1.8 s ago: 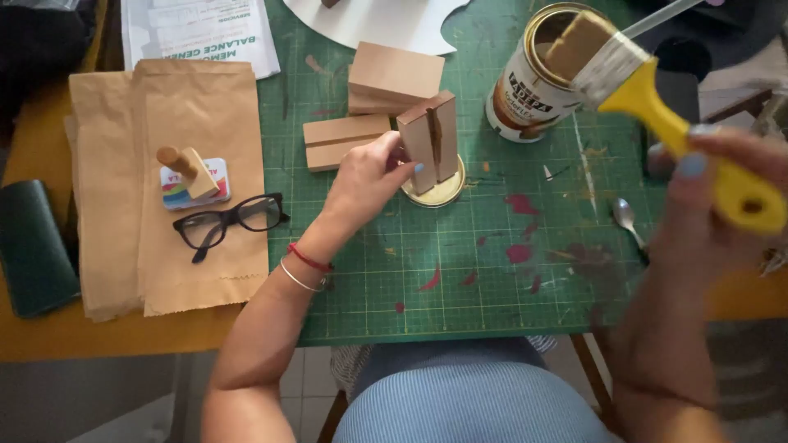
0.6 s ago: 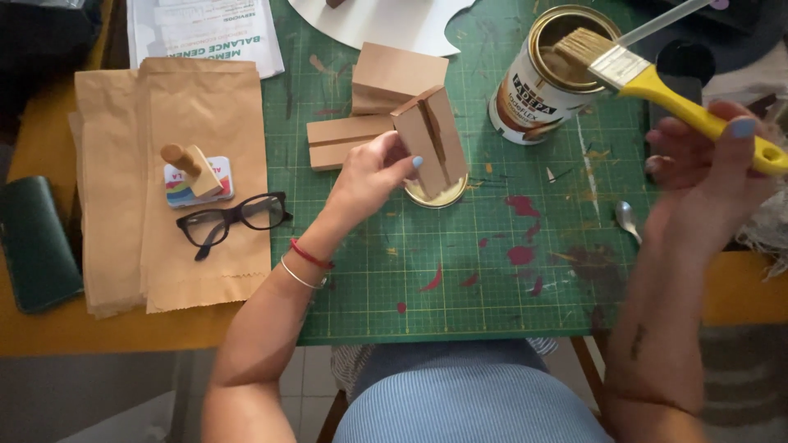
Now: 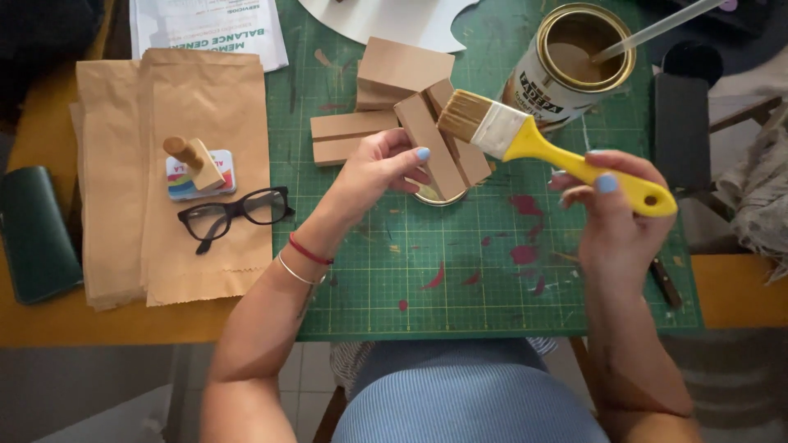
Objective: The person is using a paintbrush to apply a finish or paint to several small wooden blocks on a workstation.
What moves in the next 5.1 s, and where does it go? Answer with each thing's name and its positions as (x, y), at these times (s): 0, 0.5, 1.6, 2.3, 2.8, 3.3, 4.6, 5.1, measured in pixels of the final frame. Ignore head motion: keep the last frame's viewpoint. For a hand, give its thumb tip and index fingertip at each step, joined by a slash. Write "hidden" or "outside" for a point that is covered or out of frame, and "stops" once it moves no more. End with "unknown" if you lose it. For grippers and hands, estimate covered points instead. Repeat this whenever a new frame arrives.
yellow-handled paintbrush: (544, 150) (525, 169) (508, 185) (511, 197) (516, 184) (510, 197) (509, 202) (513, 212)
grooved wooden block: (442, 139) (440, 139) (431, 129) (422, 121) (424, 121) (418, 111) stops
left hand: (425, 152)/(434, 143) (423, 152)/(431, 139) (419, 143)/(426, 135) (414, 138)/(419, 132) (414, 138)/(419, 132) (406, 132)/(409, 131) (411, 134)/(409, 123) (414, 137)/(410, 116)
right hand: (601, 171)/(592, 158) (560, 210)/(555, 196) (534, 223)/(528, 211) (536, 231)/(531, 220) (543, 226)/(539, 213) (533, 235)/(529, 221) (532, 242)/(526, 227) (535, 246)/(525, 231)

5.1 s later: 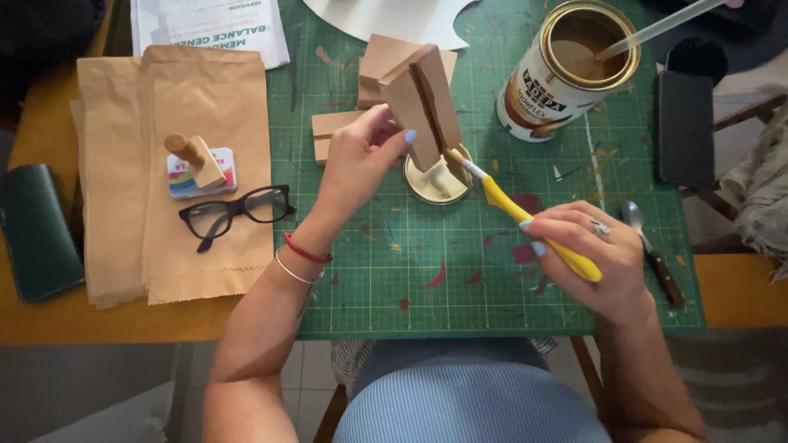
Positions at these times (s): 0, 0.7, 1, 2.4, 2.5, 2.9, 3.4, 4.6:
yellow-handled paintbrush: (515, 210) (556, 160) (545, 184) (582, 181) (585, 190) (565, 198) (532, 192) (518, 173)
grooved wooden block: (421, 106) (442, 133) (438, 123) (451, 143) (451, 142) (448, 134) (449, 133) (454, 125)
left hand: (416, 134)/(411, 113) (430, 160)/(432, 149) (424, 152)/(425, 144) (430, 167)/(430, 155) (431, 167)/(430, 153) (425, 165)/(421, 163) (424, 172)/(414, 168) (443, 176)/(441, 152)
right hand: (536, 245)/(527, 229) (582, 214)/(600, 195) (581, 219)/(588, 208) (636, 198)/(611, 192) (640, 213)/(615, 205) (615, 232)/(598, 216) (568, 235)/(558, 212) (525, 231)/(531, 206)

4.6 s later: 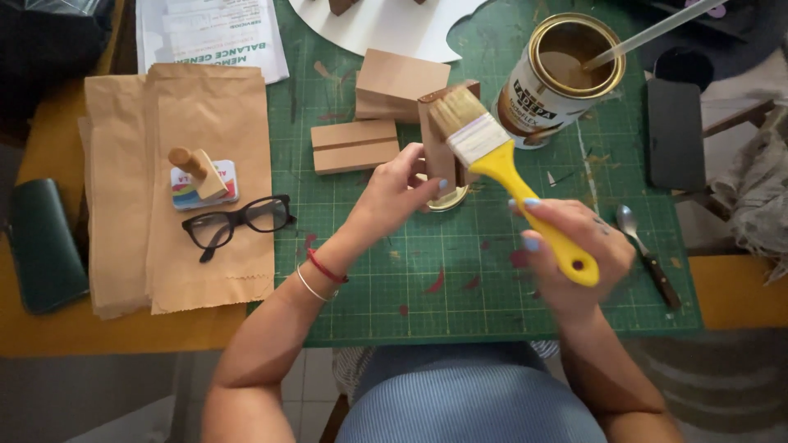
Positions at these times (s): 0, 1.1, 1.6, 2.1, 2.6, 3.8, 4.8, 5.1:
yellow-handled paintbrush: (511, 180) (509, 181) (502, 197) (528, 194) (640, 91) (672, 79) (668, 107) (686, 114)
grooved wooden block: (449, 135) (449, 130) (447, 125) (439, 123) (427, 122) (433, 124) stops
left hand: (440, 184)/(438, 161) (444, 186)/(439, 147) (444, 183)/(441, 142) (435, 178)/(434, 147) (421, 175)/(421, 147) (427, 175)/(429, 143) stops
right hand: (520, 235)/(525, 211) (516, 229)/(520, 208) (509, 237)/(513, 223) (552, 223)/(547, 210) (667, 69)/(661, 82) (745, 86)/(705, 91) (727, 93)/(692, 112) (761, 101)/(731, 129)

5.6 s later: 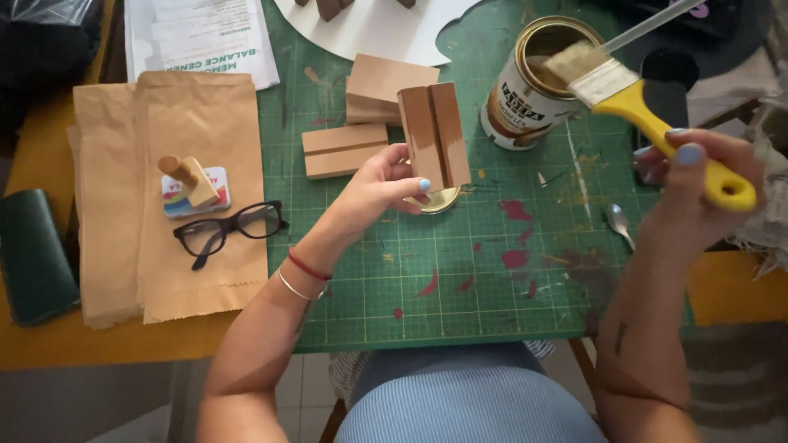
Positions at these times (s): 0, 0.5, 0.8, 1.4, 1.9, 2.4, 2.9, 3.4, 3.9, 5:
yellow-handled paintbrush: (645, 119) (629, 124) (625, 136) (516, 191) (512, 191) (504, 195) (519, 169) (513, 205) (519, 202) (548, 94)
grooved wooden block: (433, 138) (434, 140) (433, 136) (426, 134) (434, 141) (435, 139) (437, 137) (422, 130) (417, 126) (442, 156)
left hand: (428, 182)/(431, 156) (426, 184)/(429, 155) (428, 182)/(430, 154) (432, 189)/(428, 154) (433, 194)/(436, 162) (435, 198)/(435, 162) (432, 193)/(433, 155) (422, 182)/(425, 151) (418, 176)/(420, 142) (415, 205)/(442, 160)
right hand: (692, 141)/(681, 141) (655, 156)/(654, 151) (680, 167)/(664, 154) (542, 211)/(538, 202) (541, 209)/(528, 201) (531, 218)/(517, 203) (544, 200)/(537, 178) (535, 227)/(527, 213) (537, 223)/(531, 207) (613, 24)/(586, 33)

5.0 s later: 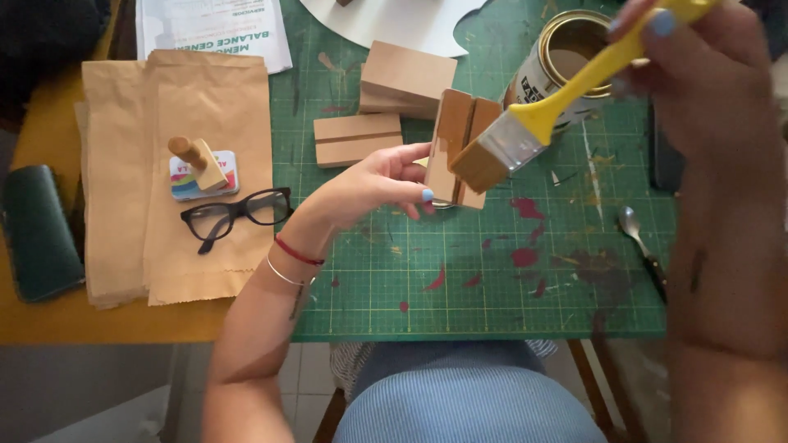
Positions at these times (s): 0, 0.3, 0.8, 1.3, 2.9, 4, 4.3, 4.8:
yellow-handled paintbrush: (576, 87) (535, 71) (558, 59) (548, 92) (557, 53) (570, 30) (600, 80) (553, 86)
grooved wooden block: (462, 148) (458, 153) (458, 150) (454, 146) (455, 149) (450, 133) (449, 134) (440, 136)
left hand: (431, 196)/(460, 152) (422, 193)/(454, 152) (419, 191)/(450, 150) (415, 187)/(448, 147) (418, 189)/(451, 147) (417, 183)/(437, 141) (419, 181)/(439, 138) (406, 180)/(432, 137)
right hand: (653, 15)/(622, 25) outside/(577, 4) outside (617, 18)/(590, 30) outside outside (687, 31)/(681, 28) (613, 46)/(595, 52)

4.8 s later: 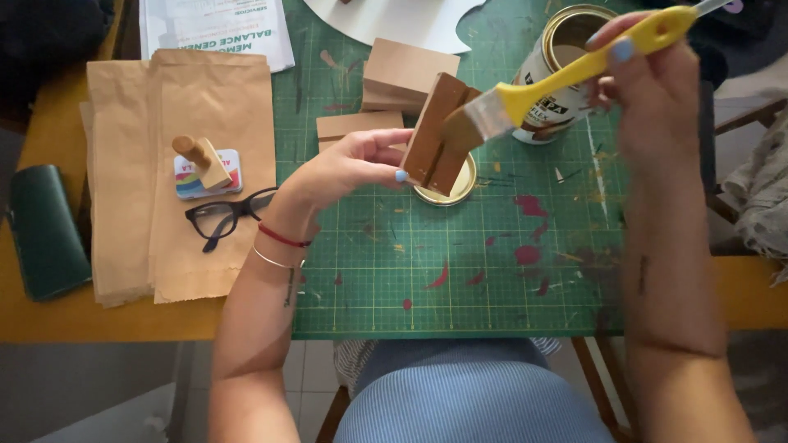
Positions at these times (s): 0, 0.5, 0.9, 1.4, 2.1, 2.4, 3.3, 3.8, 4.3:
yellow-handled paintbrush: (554, 82) (606, 119) (585, 134) (574, 153) (582, 140) (558, 178) (569, 192) (579, 194) (569, 179)
grooved wooden block: (441, 134) (438, 123) (439, 126) (439, 118) (443, 121) (440, 114) (437, 104) (437, 107) (451, 125)
left hand: (407, 178)/(433, 135) (407, 172)/(421, 132) (414, 177)/(426, 136) (412, 173)/(414, 130) (413, 175)/(420, 133) (417, 170)/(427, 124) (416, 161)/(420, 116) (416, 161)/(420, 117) (414, 165)/(428, 131)
right hand: (615, 41)/(597, 47) (663, 144)/(682, 130) (653, 165)/(638, 158) (640, 175)/(623, 172) (646, 169)/(624, 160) (618, 194)/(603, 191) (626, 207)/(614, 204) (623, 207)/(621, 205) (608, 193)/(610, 190)

